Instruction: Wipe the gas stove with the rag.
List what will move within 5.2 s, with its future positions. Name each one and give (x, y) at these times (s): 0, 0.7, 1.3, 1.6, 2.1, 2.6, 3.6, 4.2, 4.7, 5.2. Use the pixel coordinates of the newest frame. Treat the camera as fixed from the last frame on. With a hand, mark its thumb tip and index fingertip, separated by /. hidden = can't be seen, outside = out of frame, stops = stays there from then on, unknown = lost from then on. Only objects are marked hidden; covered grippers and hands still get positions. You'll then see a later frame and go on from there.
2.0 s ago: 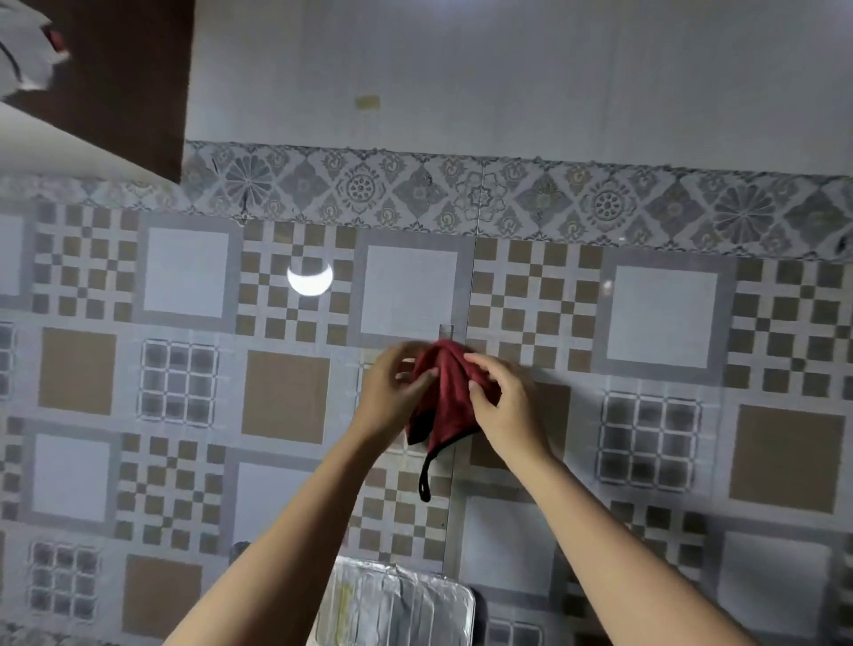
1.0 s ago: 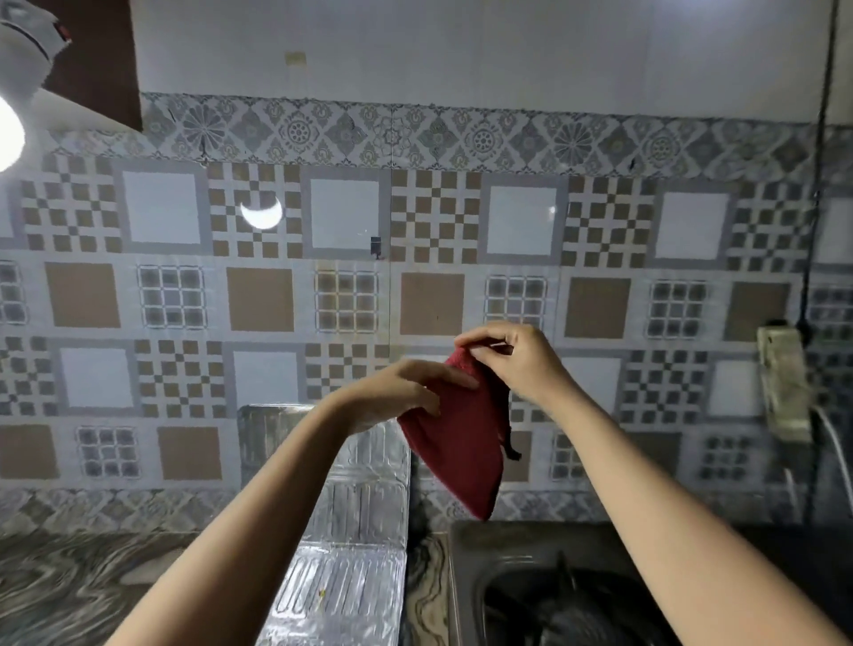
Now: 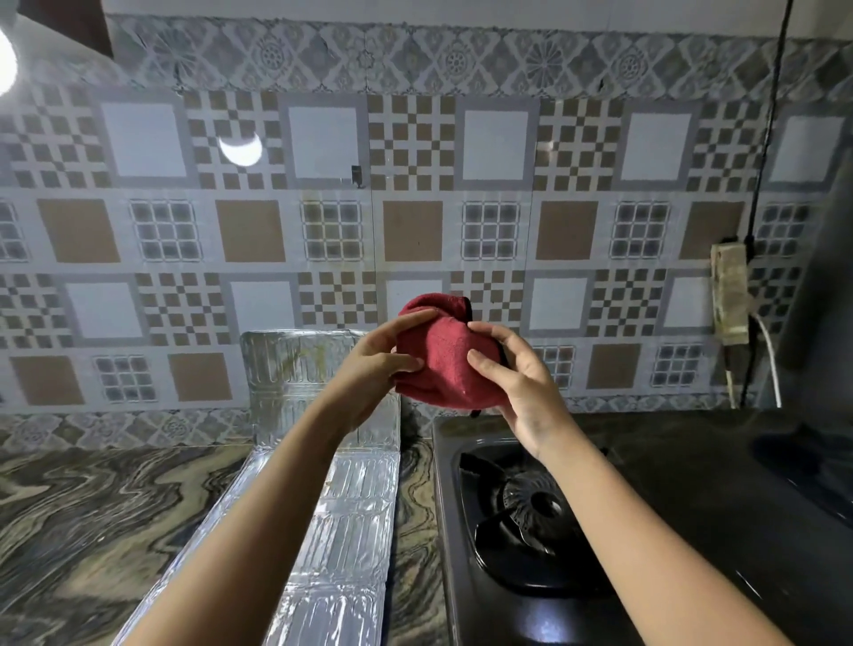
red rag with black trim: (446, 354) (547, 342) (502, 382) (476, 391) (474, 417) (448, 428) (469, 425) (563, 421) (658, 418) (729, 416)
left hand: (425, 370)/(444, 320) (531, 351)/(537, 303) (480, 390)/(479, 355) (455, 404)/(466, 371) (452, 442)/(435, 417) (442, 461)/(434, 439) (445, 448)/(435, 428) (503, 422)/(485, 416) (602, 421)/(587, 415) (673, 418)/(656, 410)
right hand: (465, 354)/(467, 326) (559, 338)/(562, 305) (512, 374)/(508, 355) (487, 389)/(483, 375) (493, 415)/(491, 414) (450, 428)/(432, 410) (456, 414)/(449, 403) (551, 410)/(540, 402) (646, 408)/(630, 398) (717, 409)/(694, 398)

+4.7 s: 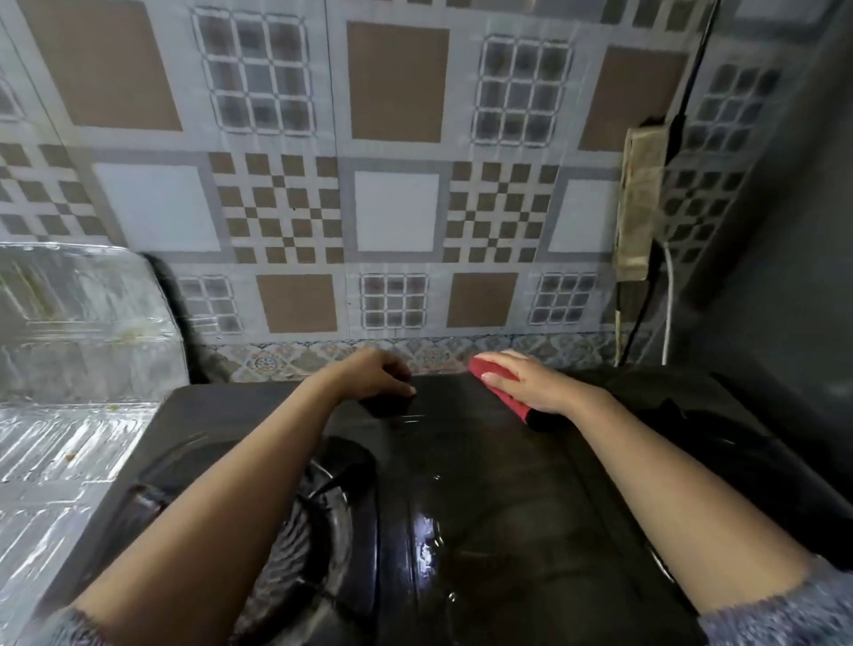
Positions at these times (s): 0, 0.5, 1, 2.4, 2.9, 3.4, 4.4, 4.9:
red rag with black trim: (500, 385) (593, 379) (672, 376) (670, 381) (640, 385) (613, 382) (458, 422) (419, 477)
left hand: (418, 392)/(411, 377) (518, 386)/(507, 369) (561, 382)/(547, 367) (571, 379)/(555, 362) (535, 388)/(518, 365) (519, 388)/(501, 364) (384, 407)/(376, 375) (367, 408)/(364, 375)
right hand: (484, 372)/(475, 353) (578, 371)/(561, 351) (663, 373)/(641, 350) (684, 387)/(668, 362) (656, 397)/(629, 374) (626, 390)/(600, 368) (469, 422)/(461, 398) (425, 479)/(409, 451)

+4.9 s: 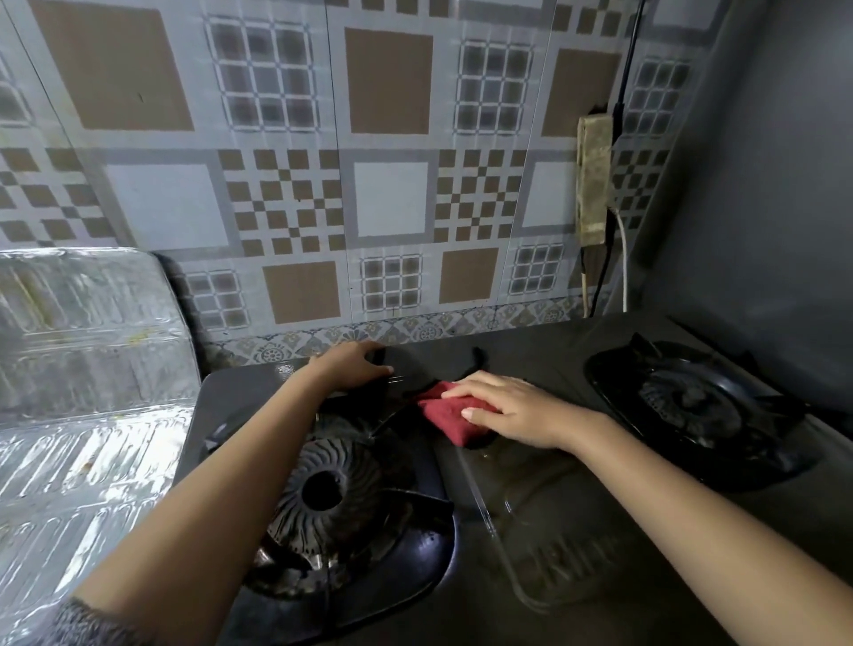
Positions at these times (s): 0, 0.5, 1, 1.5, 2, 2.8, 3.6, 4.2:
red rag with black trim: (454, 413) (517, 377) (493, 392) (506, 450) (536, 401) (582, 459) (498, 450) (466, 491)
left hand: (393, 369)/(381, 345) (430, 377)/(427, 350) (435, 383)/(435, 352) (439, 385)/(434, 355) (487, 390)/(486, 357) (480, 423)/(491, 389) (465, 406)/(478, 379) (463, 406)/(477, 380)
right hand: (461, 411)/(441, 395) (525, 376)/(521, 360) (501, 396)/(507, 374) (515, 456)/(497, 423) (548, 405)/(542, 380) (583, 456)/(589, 424) (503, 445)/(500, 415) (473, 484)/(455, 452)

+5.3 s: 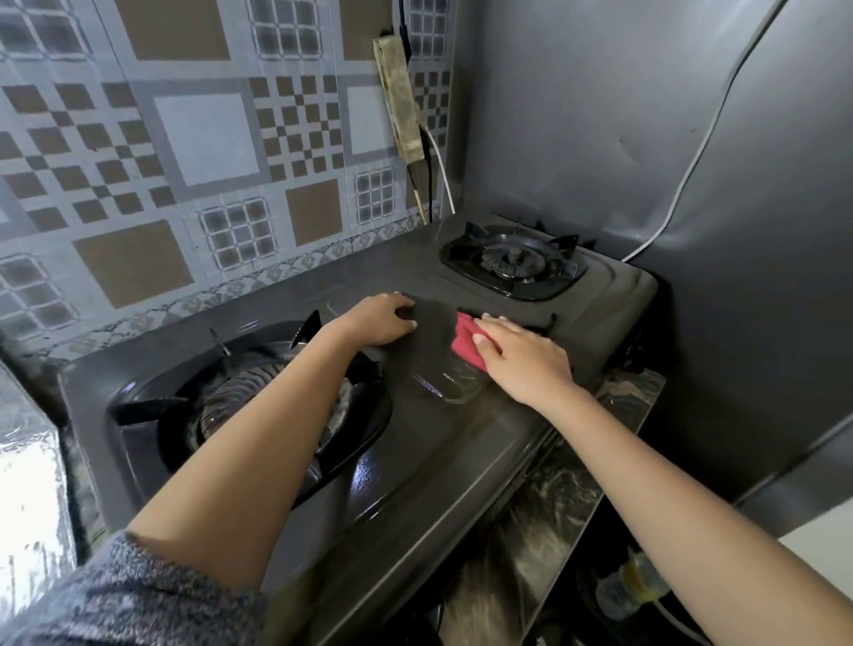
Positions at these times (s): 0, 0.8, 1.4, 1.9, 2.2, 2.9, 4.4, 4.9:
red rag with black trim: (471, 341) (455, 416) (544, 322) (595, 292) (602, 274) (610, 276) (573, 336) (512, 335)
left hand: (416, 321)/(412, 298) (410, 319)/(412, 302) (446, 308)/(441, 288) (458, 298)/(445, 292) (457, 299)/(442, 286) (459, 300)/(440, 284) (556, 445)/(452, 364) (507, 504)/(334, 573)
right hand: (479, 332)/(472, 313) (457, 403)/(427, 386) (549, 315)/(527, 303) (603, 285)/(583, 277) (612, 265)/(596, 259) (599, 270)/(580, 257) (576, 330)/(558, 302) (514, 346)/(494, 319)

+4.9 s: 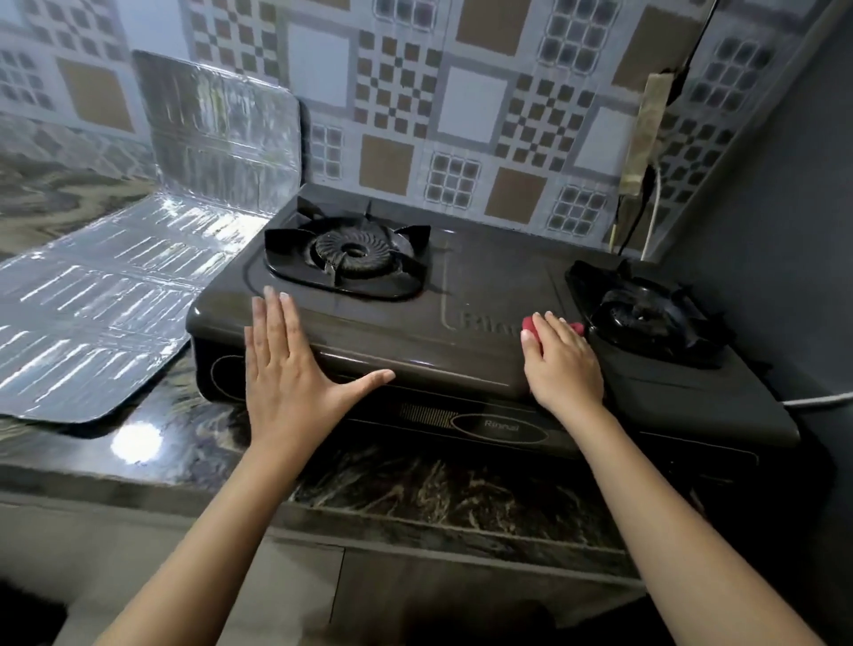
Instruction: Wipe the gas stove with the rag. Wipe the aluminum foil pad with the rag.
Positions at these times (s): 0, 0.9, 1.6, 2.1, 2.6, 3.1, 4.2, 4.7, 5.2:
red rag with black trim: (538, 328) (387, 317) (247, 298) (181, 300) (266, 320) (396, 350) (370, 370) (74, 276) (168, 287)
left hand: (394, 375)/(280, 287) (321, 364)/(187, 321) (250, 363)/(181, 326) (248, 368)/(186, 330) (252, 372)/(195, 336) (251, 371)/(198, 337) (109, 390)/(104, 351) outside outside
right hand: (527, 330)/(538, 310) (381, 328)/(374, 296) (235, 296)/(229, 267) (175, 310)/(165, 293) (281, 365)/(245, 342) (409, 382)/(375, 349) (363, 375)/(372, 323) (64, 283)/(66, 235) (161, 291)/(176, 270)

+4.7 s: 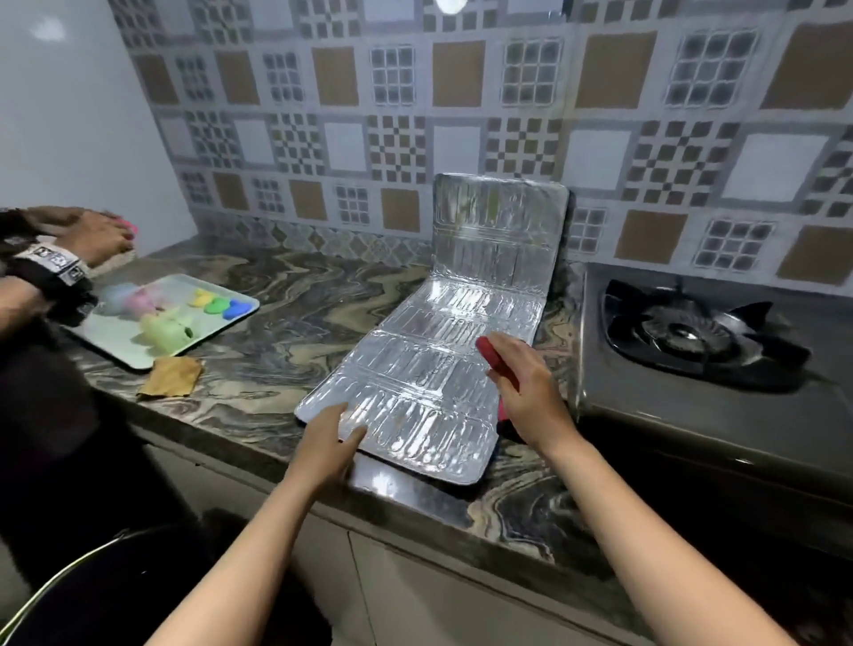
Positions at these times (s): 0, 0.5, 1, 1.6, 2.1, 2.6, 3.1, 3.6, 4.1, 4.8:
red rag with black trim: (496, 365) (482, 362) (476, 361) (412, 340) (376, 345) (489, 392) (455, 385) (370, 361) (467, 408) (392, 428)
aluminum foil pad: (453, 329) (453, 329) (451, 322) (450, 327) (450, 327) (451, 329) (447, 326) (448, 327) (445, 328) (417, 343)
left hand: (368, 425)/(351, 402) (347, 394)/(328, 375) (338, 396)/(327, 369) (336, 397)/(325, 369) (338, 399)/(325, 371) (336, 399)/(327, 374) (315, 400)/(319, 371) (312, 400)/(318, 375) (304, 401)/(320, 379) (286, 451)/(295, 415)
right hand: (491, 370)/(490, 332) (479, 366)/(484, 346) (456, 363)/(472, 351) (391, 347)/(403, 329) (370, 357)/(368, 347) (468, 399)/(487, 383) (429, 388)/(451, 373) (352, 374)/(360, 354) (452, 415)/(467, 401) (371, 440)/(388, 412)

